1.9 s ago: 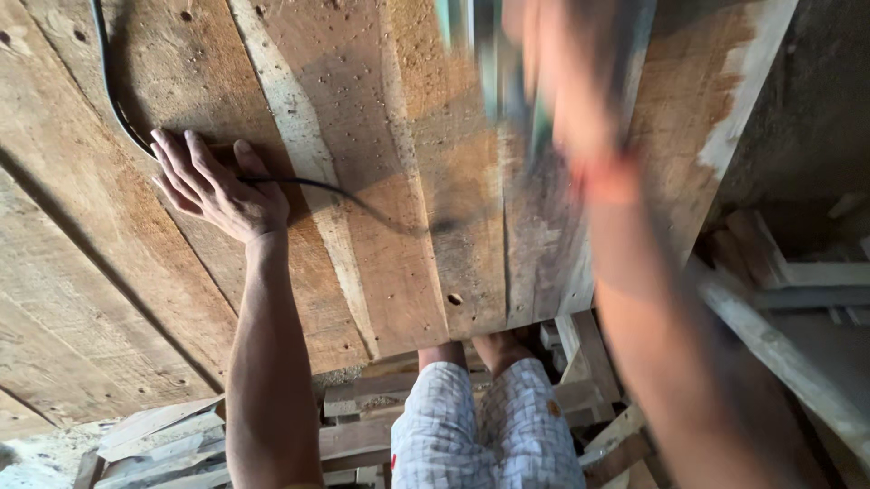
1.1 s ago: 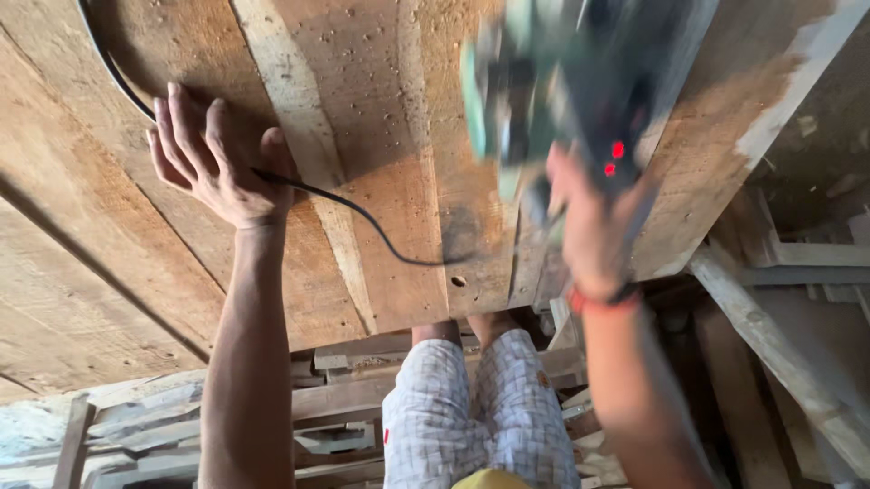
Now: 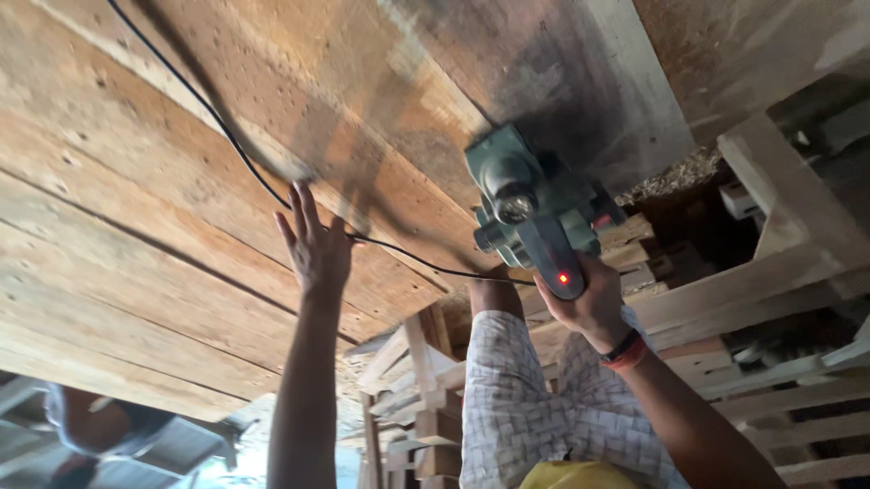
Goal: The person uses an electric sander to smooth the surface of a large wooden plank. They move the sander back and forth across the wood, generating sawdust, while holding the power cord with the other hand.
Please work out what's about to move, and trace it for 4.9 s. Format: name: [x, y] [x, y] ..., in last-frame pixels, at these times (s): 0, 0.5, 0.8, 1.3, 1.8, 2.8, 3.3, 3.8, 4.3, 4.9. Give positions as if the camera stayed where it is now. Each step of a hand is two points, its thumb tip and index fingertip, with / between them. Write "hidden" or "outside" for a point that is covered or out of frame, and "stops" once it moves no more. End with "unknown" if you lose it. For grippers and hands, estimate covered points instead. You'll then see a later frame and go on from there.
green electric planer: [544, 206] [457, 59] [518, 174] [506, 211] [400, 89] [458, 152] [421, 98] [498, 207] [399, 70] [516, 222]
black power cord: [360, 238] [356, 242] [344, 235] [345, 243] [244, 187] [358, 244] [260, 199] [335, 252] [302, 238] [339, 233]
left hand: [354, 232]/[347, 194] [351, 234]/[337, 220] [342, 233]/[316, 212] [350, 239]/[322, 220] [330, 228]/[306, 204] [353, 230]/[331, 218] [358, 238]/[325, 219] [336, 243]/[291, 238] [310, 238]/[280, 233] [320, 224]/[309, 223]
right hand: [538, 276]/[552, 261] [422, 146]/[439, 135] [473, 240]/[506, 179] [500, 275]/[515, 262] [374, 194]/[390, 151] [444, 229]/[459, 211] [393, 196]/[408, 165] [494, 275]/[509, 268] [360, 162]/[385, 135] [511, 298]/[523, 282]

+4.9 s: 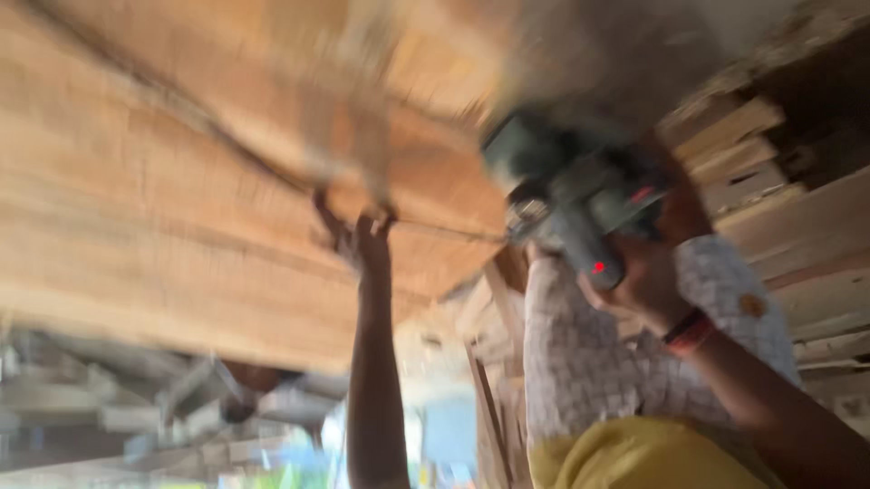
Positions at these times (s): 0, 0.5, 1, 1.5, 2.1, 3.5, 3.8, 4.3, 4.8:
green electric planer: [574, 183] [476, 121] [405, 68] [552, 164] [374, 17] [406, 27] [652, 169] [561, 114] [448, 26]
black power cord: [405, 221] [405, 227] [310, 180] [401, 214] [251, 121] [251, 106] [457, 212] [449, 215] [311, 141]
left hand: [386, 217]/[376, 219] [390, 214]/[381, 224] [389, 213]/[380, 217] [391, 208]/[376, 194] [391, 207]/[360, 185] [403, 197]/[374, 175] [444, 212]/[416, 198] [440, 202]/[426, 195] [427, 202]/[405, 173]
right hand: [580, 268]/[592, 249] [484, 211]/[492, 192] [388, 170]/[401, 136] [556, 237]/[576, 226] [364, 137]/[382, 106] [383, 137]/[399, 113] [632, 233]/[644, 204] [561, 195]/[582, 179] [430, 139]/[440, 109]

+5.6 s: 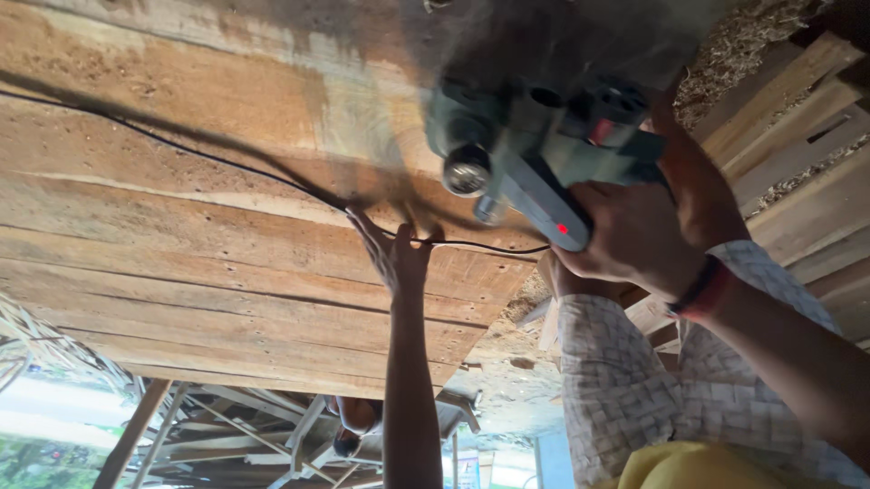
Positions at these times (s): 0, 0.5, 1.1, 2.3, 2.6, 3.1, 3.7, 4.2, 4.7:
green electric planer: [541, 149] [381, 100] [587, 176] [649, 191] [605, 172] [496, 138] [712, 143] [666, 129] [458, 79]
black power cord: [442, 242] [274, 171] [442, 235] [458, 240] [452, 242] [465, 248] [516, 237] [482, 232] [465, 233]
left hand: [441, 227]/[413, 226] [428, 231]/[404, 214] [433, 224]/[417, 230] [454, 238]/[425, 231] [449, 239]/[423, 234] [446, 233]/[416, 216] [494, 238]/[456, 230] [467, 214]/[429, 207] [456, 213]/[436, 197]
right hand: [551, 228]/[570, 208] [381, 211]/[397, 176] [605, 254]/[626, 233] [654, 269]/[668, 244] [619, 253]/[638, 233] [497, 231]/[504, 197] [700, 228]/[715, 200] [684, 213]/[713, 199] [465, 170]/[474, 140]

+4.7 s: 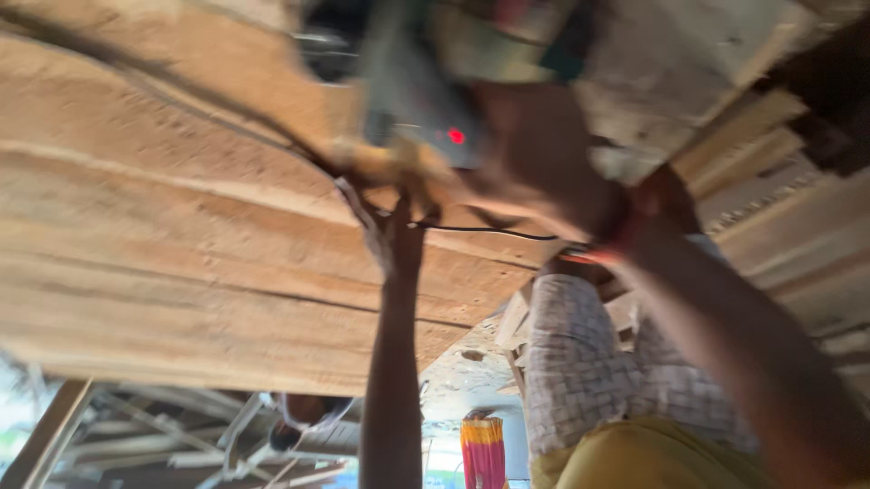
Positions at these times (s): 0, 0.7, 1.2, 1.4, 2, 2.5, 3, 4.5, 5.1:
green electric planer: [442, 54] [625, 105] [638, 93] [655, 122] [757, 106] [645, 28] outside [778, 90] outside
black power cord: [438, 227] [490, 191] [490, 191] [490, 191] [538, 205] [459, 209] [457, 210] [485, 179] [470, 195]
left hand: [429, 208]/[408, 190] [468, 164]/[422, 133] [555, 95]/[508, 43] [555, 153]/[519, 102] [509, 200]/[500, 192] [437, 202]/[433, 182] [437, 207]/[422, 192] [474, 189]/[437, 167] [459, 189]/[436, 162]
right hand: [444, 153]/[455, 121] [604, 200]/[616, 185] [596, 204]/[621, 173] [651, 213]/[671, 176] [773, 198]/[801, 172] [655, 129]/[678, 103] [472, 157]/[503, 104] [796, 190]/[821, 166] [610, 90]/[613, 47]

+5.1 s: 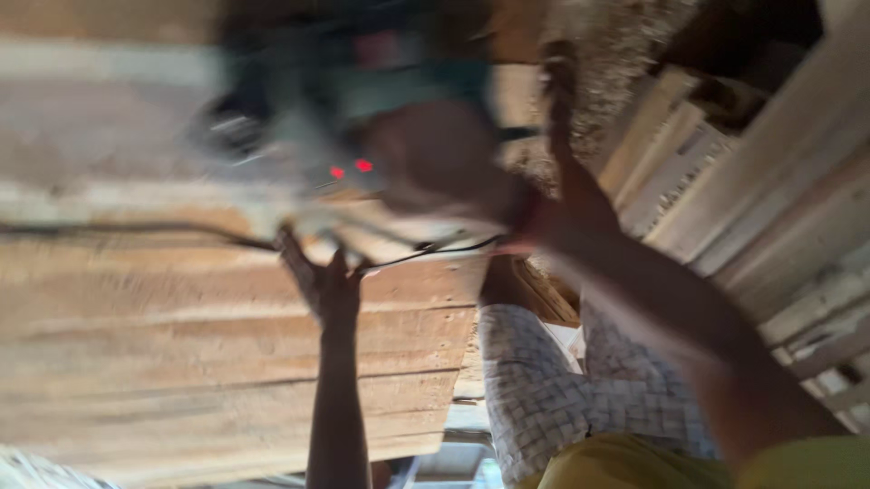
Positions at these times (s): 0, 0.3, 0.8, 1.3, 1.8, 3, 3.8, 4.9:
green electric planer: [347, 82] [461, 117] [531, 98] [366, 105] [485, 116] [281, 104] [451, 101] [555, 125]
black power cord: [374, 266] [375, 269] [380, 253] [376, 266] [374, 265] [377, 271] [380, 254] [406, 245]
left hand: [374, 259]/[345, 245] [365, 259]/[339, 250] [385, 256]/[359, 253] [352, 250]/[349, 241] [361, 255]/[351, 258] [363, 256]/[355, 252] [374, 247]/[360, 248] [404, 256]/[377, 252]
right hand: [389, 183]/[380, 151] [483, 208]/[477, 163] [575, 179]/[587, 143] [387, 195]/[396, 153] [493, 199]/[501, 163] [313, 202]/[319, 157] [494, 166]/[499, 129] [575, 200]/[576, 167]

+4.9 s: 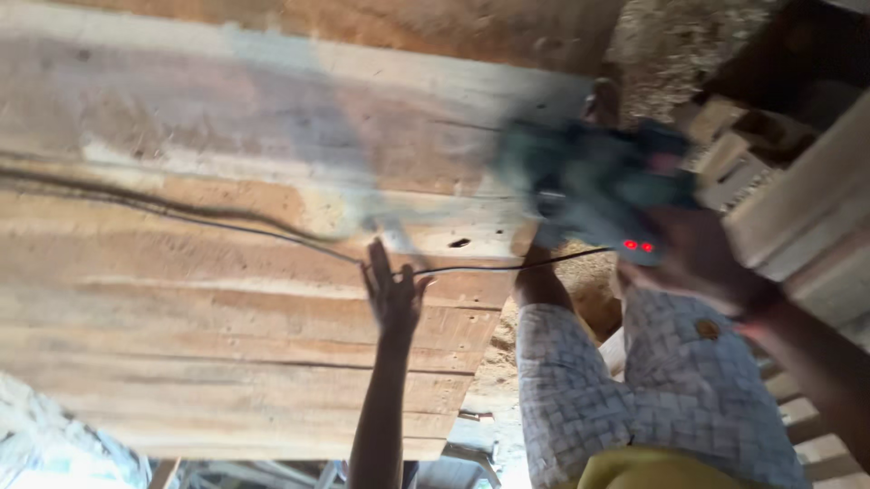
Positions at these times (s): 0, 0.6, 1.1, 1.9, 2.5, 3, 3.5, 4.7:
green electric planer: [595, 179] [503, 158] [348, 125] [564, 161] [452, 161] [582, 198] [420, 187] [475, 185]
black power cord: [435, 270] [411, 284] [319, 250] [418, 272] [328, 249] [407, 282] [308, 266] [393, 299]
left hand: [430, 280]/[405, 273] [414, 272]/[385, 274] [414, 272]/[387, 272] [409, 271]/[396, 261] [400, 274]/[390, 271] [405, 278]/[374, 273] [380, 286]/[364, 281] [388, 293]/[361, 302]
right hand: [607, 251]/[611, 220] [531, 231]/[544, 205] [364, 224]/[373, 189] [595, 224]/[608, 200] [465, 246]/[475, 219] [608, 268]/[620, 248] [424, 265]/[433, 241] [495, 255]/[501, 236]

